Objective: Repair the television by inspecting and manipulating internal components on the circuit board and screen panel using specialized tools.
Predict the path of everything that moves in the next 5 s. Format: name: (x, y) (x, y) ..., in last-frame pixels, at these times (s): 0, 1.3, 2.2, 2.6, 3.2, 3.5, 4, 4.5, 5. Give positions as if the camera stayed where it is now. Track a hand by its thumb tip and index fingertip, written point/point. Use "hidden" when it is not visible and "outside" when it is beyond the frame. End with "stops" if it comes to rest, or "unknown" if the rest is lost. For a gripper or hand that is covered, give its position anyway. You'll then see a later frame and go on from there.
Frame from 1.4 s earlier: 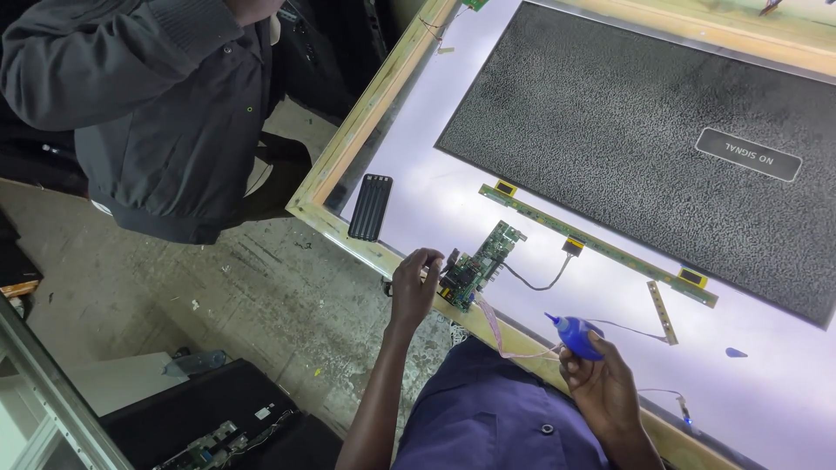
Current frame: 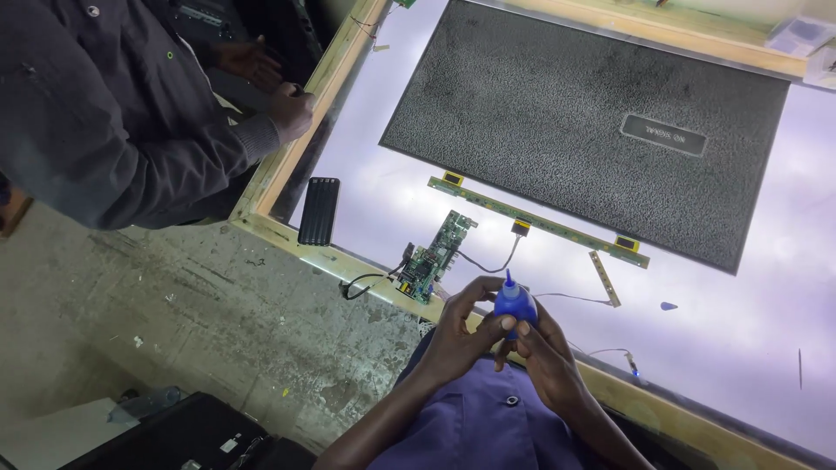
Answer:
blue squeeze bottle with nozzle: (513, 305) (515, 224) (465, 177) (471, 179) (489, 186) (490, 185) (471, 178) (478, 181) (497, 187)
left hand: (511, 317)/(513, 293) (474, 318)/(477, 290) (444, 291)/(454, 284) (446, 294)/(455, 285) (454, 299)/(464, 288) (454, 299)/(464, 289) (450, 296)/(460, 287) (453, 296)/(462, 287) (460, 298)/(470, 288)
right hand: (520, 323)/(502, 296) (514, 236)/(530, 220) (466, 181)/(472, 174) (472, 184)/(478, 175) (492, 191)/(497, 184) (493, 192)/(499, 185) (471, 183)/(479, 179) (479, 186)/(485, 179) (497, 192)/(504, 186)

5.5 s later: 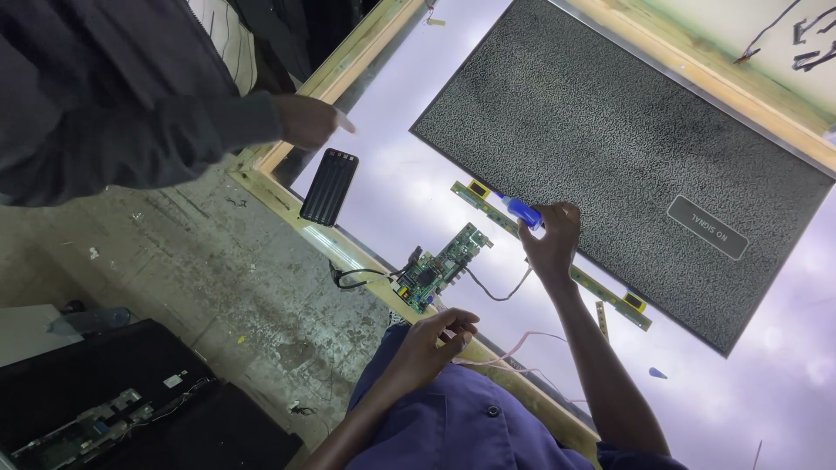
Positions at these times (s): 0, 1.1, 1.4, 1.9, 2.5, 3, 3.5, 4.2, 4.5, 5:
blue squeeze bottle with nozzle: (522, 211) (501, 306) (507, 346) (519, 359) (543, 371) (562, 393) (564, 405) (586, 442) (589, 437) (586, 434)
thin wooden toothpick: (758, 456) (758, 456) (758, 456) (758, 456) (747, 446) (716, 446) (644, 445) outside (754, 449) (745, 439)
left hand: (468, 334)/(478, 323) (498, 321)/(483, 278) (526, 360)/(535, 332) (535, 372)/(538, 359) (561, 387)/(557, 372) (588, 413)/(584, 390) (591, 429)/(581, 405) outside/(604, 434) outside/(604, 432) (620, 469)/(605, 423)
right hand: (522, 219)/(532, 213) (501, 322)/(494, 295) (505, 358)/(494, 329) (660, 385)/(688, 394) (752, 450)/(753, 450) (685, 412)/(688, 379) (659, 435)/(645, 428) (746, 459)/(715, 448) (748, 439)/(717, 430) (741, 428)/(710, 422)

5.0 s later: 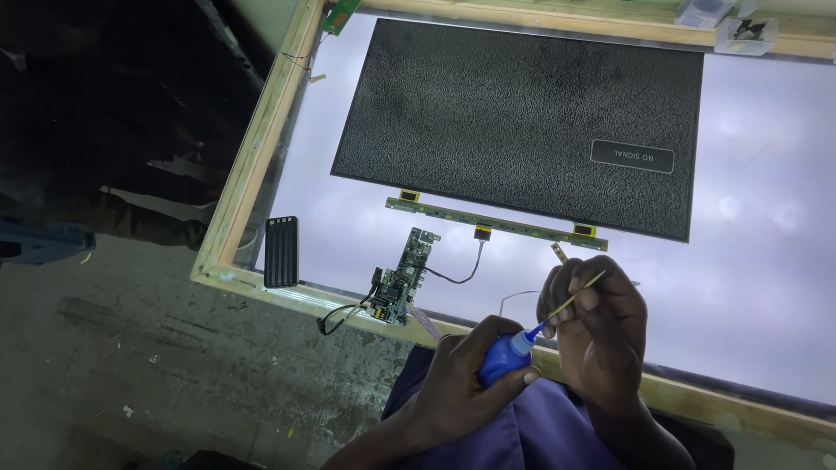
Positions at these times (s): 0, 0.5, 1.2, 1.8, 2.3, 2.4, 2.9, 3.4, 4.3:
blue squeeze bottle with nozzle: (506, 358) (507, 360) (506, 356) (522, 383) (537, 415) (540, 425) (529, 410) (523, 392) (526, 399)
thin wooden toothpick: (575, 296) (568, 302) (569, 301) (583, 336) (615, 379) (620, 393) (595, 369) (582, 337) (586, 344)
left hand: (537, 374)/(522, 343) (537, 375)/(520, 344) (535, 370)/(514, 339) (550, 406)/(530, 364) (560, 440)/(550, 386) (561, 450)/(552, 398) (550, 433)/(539, 391) (548, 409)/(531, 376) (554, 420)/(539, 380)
right hand: (581, 290)/(569, 298) (566, 305)/(555, 303) (567, 308)/(550, 306) (572, 343)/(566, 351) (602, 391)/(595, 390) (602, 402)/(595, 403) (584, 377)/(585, 387) (586, 339)/(574, 352) (576, 346)/(579, 362)

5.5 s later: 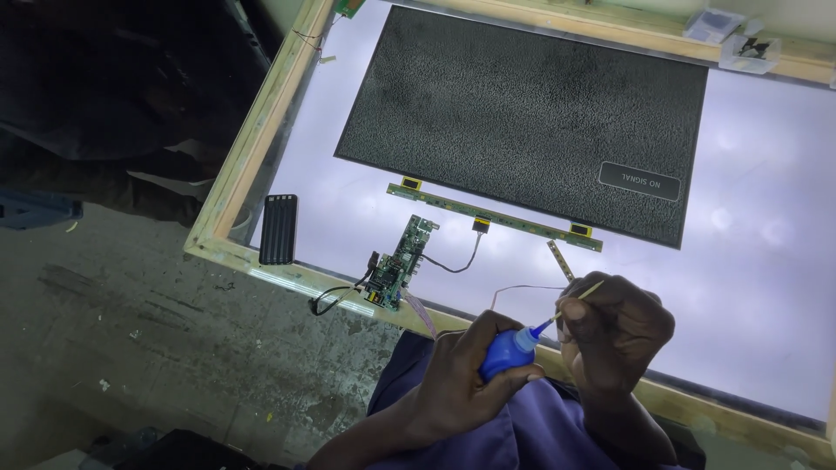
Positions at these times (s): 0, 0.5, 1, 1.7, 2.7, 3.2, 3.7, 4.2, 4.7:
blue squeeze bottle with nozzle: (508, 352) (511, 348) (479, 330) (445, 300) (448, 189) (443, 193) (440, 191) stops
thin wooden toothpick: (577, 300) (580, 299) (662, 267) hidden (681, 330) stops
left hand: (541, 372)/(517, 336) (541, 366)/(517, 332) (506, 339)/(487, 319) (450, 304)/(457, 281) (327, 235)/(339, 243) (329, 226)/(342, 236) stops
right hand: (570, 300)/(572, 316) (576, 297)/(580, 321) (664, 265)/(651, 272) (675, 289)/(680, 285) (447, 190)/(460, 187) (437, 195)/(452, 190) (434, 193)/(449, 187) stops

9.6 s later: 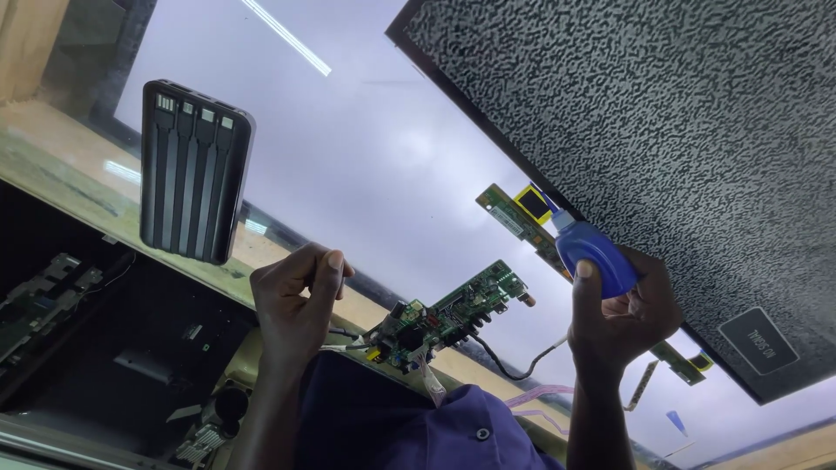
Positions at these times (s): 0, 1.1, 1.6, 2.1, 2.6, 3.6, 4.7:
blue squeeze bottle with nozzle: (592, 255) (603, 269) (606, 271) (597, 262) (604, 271) (588, 251) (601, 265)
right hand: (580, 264)/(607, 257) (598, 276)/(621, 275) (604, 279)/(625, 275) (586, 271)/(612, 264) (597, 276)/(620, 272) (577, 256)/(603, 251) (595, 271)/(617, 268)

